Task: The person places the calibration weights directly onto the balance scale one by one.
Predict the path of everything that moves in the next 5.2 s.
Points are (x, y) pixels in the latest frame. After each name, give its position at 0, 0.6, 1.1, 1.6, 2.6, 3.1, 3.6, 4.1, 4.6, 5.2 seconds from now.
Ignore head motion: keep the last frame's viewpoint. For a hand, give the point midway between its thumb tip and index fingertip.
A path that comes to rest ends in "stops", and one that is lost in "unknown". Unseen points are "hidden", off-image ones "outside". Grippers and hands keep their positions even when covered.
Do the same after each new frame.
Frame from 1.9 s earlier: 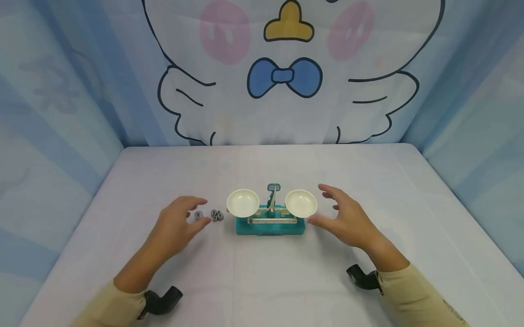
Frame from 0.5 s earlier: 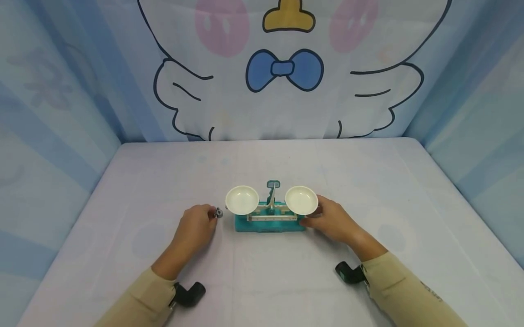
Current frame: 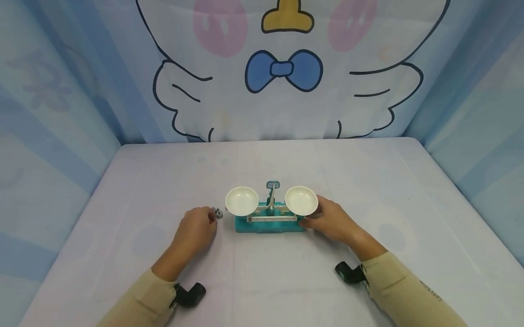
small silver calibration weight: (213, 214) (215, 199) (236, 193) (247, 197) stops
medium silver calibration weight: (212, 212) (212, 212) (212, 212) (212, 212) (212, 212) (213, 211) (214, 210) (213, 200) (227, 193) (238, 197)
left hand: (217, 221) (220, 200) (240, 196) (251, 197) (219, 198) (217, 210) (217, 211) (217, 201) (232, 196) (242, 199)

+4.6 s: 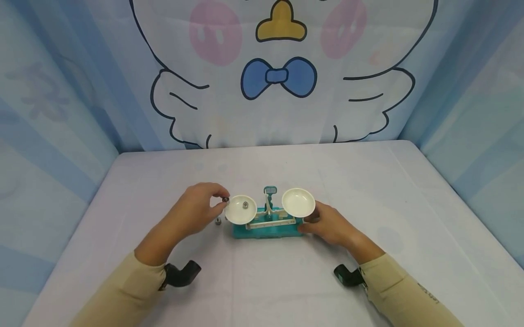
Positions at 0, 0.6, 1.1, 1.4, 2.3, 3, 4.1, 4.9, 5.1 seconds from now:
medium silver calibration weight: (225, 199) (236, 202) stops
medium silver calibration weight: (218, 222) (218, 222) (218, 222) (218, 222) (217, 220) (216, 217) (233, 208) stops
left hand: (230, 202) (240, 204) (236, 202) (224, 199) (221, 220) (220, 217) (236, 210) (221, 204) (219, 205)

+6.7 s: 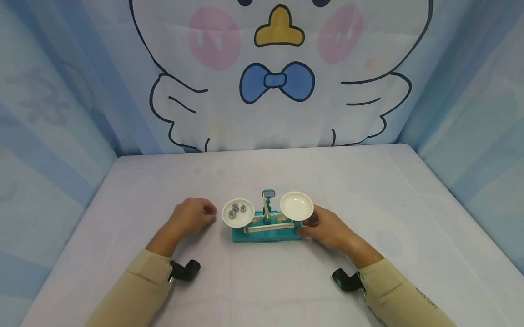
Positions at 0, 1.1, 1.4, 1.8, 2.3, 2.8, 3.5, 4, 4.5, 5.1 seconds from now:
tiny silver calibration weight: (215, 215) (237, 204) (241, 208) (241, 212) (238, 215) (238, 215) (238, 215) (238, 215) (238, 215) hidden
large silver calibration weight: hidden hidden hidden hidden hidden hidden (194, 222) (218, 205) (276, 187) (295, 195)
left hand: (218, 215) (238, 205) (243, 209) (244, 211) (231, 204) (206, 217) (203, 226) (226, 208) (282, 192) (300, 199)

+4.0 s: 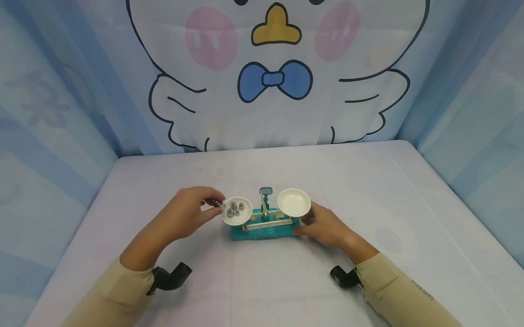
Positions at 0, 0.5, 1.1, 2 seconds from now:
large silver calibration weight: (217, 203) (275, 185) (294, 193) hidden
left hand: (226, 206) (281, 190) (299, 197) unknown

